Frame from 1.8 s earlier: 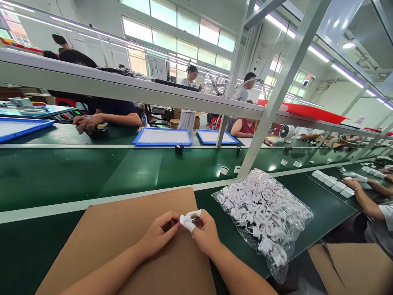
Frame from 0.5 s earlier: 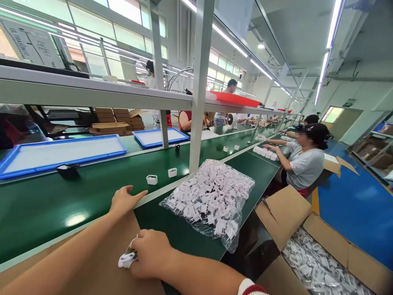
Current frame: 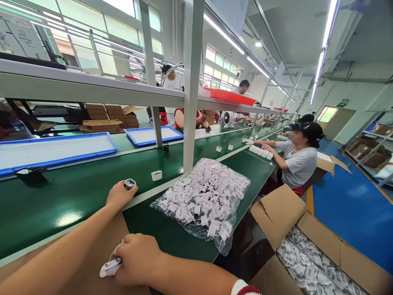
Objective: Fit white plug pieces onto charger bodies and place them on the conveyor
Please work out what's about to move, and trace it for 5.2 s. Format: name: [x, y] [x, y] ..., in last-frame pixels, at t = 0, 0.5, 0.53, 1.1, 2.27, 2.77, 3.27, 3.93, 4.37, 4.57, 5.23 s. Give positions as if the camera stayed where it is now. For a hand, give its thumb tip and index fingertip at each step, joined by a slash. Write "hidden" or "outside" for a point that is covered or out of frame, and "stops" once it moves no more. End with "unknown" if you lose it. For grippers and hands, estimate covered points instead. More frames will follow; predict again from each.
white charger body: [130, 184] outside outside outside [54, 292] hidden hidden hidden hidden hidden hidden
white two-pin plug piece: [109, 268] [121, 245] [119, 245] [85, 270] [83, 263] outside hidden hidden hidden hidden hidden
white charger body: [157, 175] [157, 175] [157, 175] [157, 175] [157, 175] [157, 175] [5, 234] outside outside outside outside
white two-pin plug piece: hidden hidden hidden hidden hidden hidden [129, 281] outside outside outside outside
left hand: [137, 186]/[131, 186] [85, 274]/[93, 249] [85, 279]/[94, 254] outside/[87, 284] [69, 284]/[77, 271] unknown
right hand: [113, 277]/[108, 260] [109, 253]/[109, 249] [105, 255]/[105, 251] [89, 267]/[97, 256] [142, 258]/[138, 245] [198, 229]/[191, 225] [142, 266]/[151, 256] [68, 273]/[81, 261] [76, 280]/[89, 261] [66, 293]/[56, 293] [87, 282]/outside

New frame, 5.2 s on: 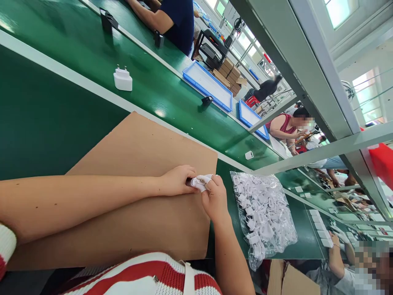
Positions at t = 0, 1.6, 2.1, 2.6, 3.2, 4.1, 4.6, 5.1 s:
white charger body: [193, 182] hidden [173, 106] stops
white two-pin plug piece: [198, 181] hidden [177, 100] stops
white charger body: [249, 155] [249, 155] [249, 155] [249, 155] [249, 155] [215, 156] [203, 183] [198, 182]
white two-pin plug piece: hidden hidden [241, 216] [224, 190] [192, 192] [223, 180] [208, 181] [201, 181]
right hand: [207, 187]/[198, 179] [239, 221]/[240, 212] [239, 217]/[239, 217] [219, 200]/[219, 193] [196, 200]/[189, 191] [230, 182]/[224, 176] [211, 183]/[210, 176] [207, 184]/[201, 180]

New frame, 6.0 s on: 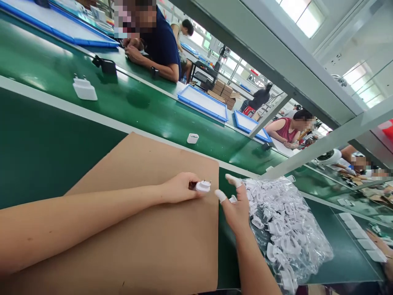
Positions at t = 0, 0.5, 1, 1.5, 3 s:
white charger body: [203, 189] [213, 148] [67, 90] stops
white two-pin plug piece: [204, 185] [217, 144] [62, 78] stops
white charger body: [193, 138] [193, 138] [188, 134] [217, 192] [201, 190]
white two-pin plug piece: [233, 199] [225, 197] [224, 199] [228, 190] [206, 191]
left hand: [204, 193]/[201, 190] [209, 149]/[207, 145] [179, 133]/[177, 128] [210, 196]/[210, 191] [209, 199]/[205, 200]
right hand: [217, 193]/[220, 182] [225, 199]/[222, 188] [222, 197]/[221, 190] [225, 186]/[223, 185] [214, 196]/[206, 195]

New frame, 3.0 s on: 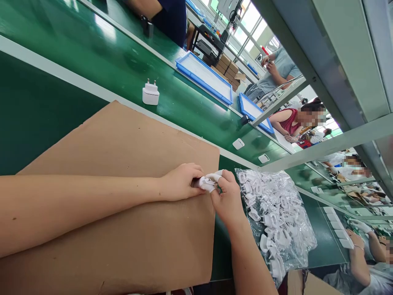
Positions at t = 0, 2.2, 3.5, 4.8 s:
white two-pin plug piece: [207, 182] [240, 282] hidden hidden
white charger body: [238, 143] [238, 143] [198, 121] [195, 168]
white two-pin plug piece: hidden hidden [250, 196] [199, 165]
left hand: [210, 190]/[204, 190] [207, 197]/[208, 185] [197, 128]/[194, 125] [202, 178]/[196, 176]

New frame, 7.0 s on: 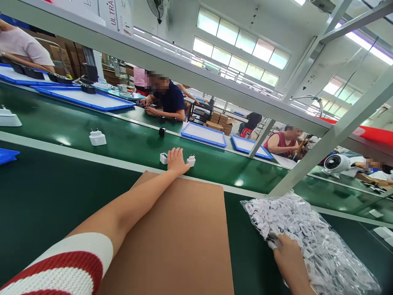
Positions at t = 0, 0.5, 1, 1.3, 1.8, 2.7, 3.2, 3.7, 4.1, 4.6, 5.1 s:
white charger body: [190, 162] [181, 158] [181, 158] [181, 158] [181, 158] [181, 158] [181, 158] [181, 158] [181, 158] hidden hidden
white two-pin plug piece: [192, 158] [182, 153] [182, 153] [182, 153] [182, 153] [182, 153] [182, 153] [182, 153] hidden hidden hidden
white charger body: [164, 158] [172, 157] [202, 201] [208, 208] [209, 209] [209, 209] [207, 210] [207, 211] [213, 209] [203, 166] [193, 165]
white two-pin plug piece: hidden hidden [218, 218] [225, 201] [219, 202] [211, 205] [208, 206] [210, 211] [215, 207] [208, 164] [194, 162]
white charger body: hidden [223, 174] [223, 174] [223, 174] [223, 174] [223, 174] [223, 174] [223, 174] [223, 174] [223, 174] [215, 172]
left hand: [186, 165]/[181, 151] [179, 162]/[173, 155] [208, 213]/[204, 200] [212, 219]/[209, 208] [209, 218]/[214, 210] [213, 220]/[214, 217] [212, 221]/[214, 218] [211, 222]/[213, 219] [217, 221]/[217, 216] [199, 166]/[195, 163] [213, 177]/[216, 165]
right hand: [279, 248]/[274, 241] [284, 251]/[279, 249] [216, 223]/[211, 218] [222, 209]/[223, 209] [220, 208]/[220, 209] [219, 213]/[215, 206] [218, 213]/[213, 207] [224, 220]/[220, 220] [219, 218]/[217, 206] [283, 240]/[277, 232] [256, 225]/[253, 222]

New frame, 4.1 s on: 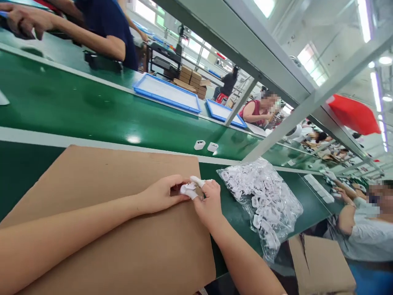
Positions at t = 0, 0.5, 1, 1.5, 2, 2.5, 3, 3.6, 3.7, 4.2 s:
white charger body: [185, 190] [169, 136] [143, 133] stops
white two-pin plug piece: [189, 188] [173, 131] [144, 127] stops
white charger body: [200, 145] [200, 145] [186, 143] [177, 182] [180, 196] [174, 198] [174, 197] [174, 197] [175, 197] [164, 138]
white two-pin plug piece: hidden hidden [227, 192] [203, 182] [188, 191] [180, 195] [180, 194] [182, 195] [182, 194] [170, 133]
left hand: [192, 197]/[192, 190] [165, 136]/[159, 132] [184, 148]/[188, 134] [189, 187]/[175, 179] [190, 205]/[181, 198] [186, 205]/[177, 203] [183, 204]/[173, 204] [184, 204]/[174, 203] [184, 205]/[175, 203] [172, 144]/[169, 140]
right hand: [195, 192]/[191, 180] [252, 198]/[247, 193] [232, 194]/[229, 190] [202, 182]/[201, 181] [191, 191]/[189, 185] [189, 195]/[181, 192] [193, 196]/[183, 193] [193, 197]/[187, 198] [191, 197]/[185, 195] [256, 201]/[253, 196]

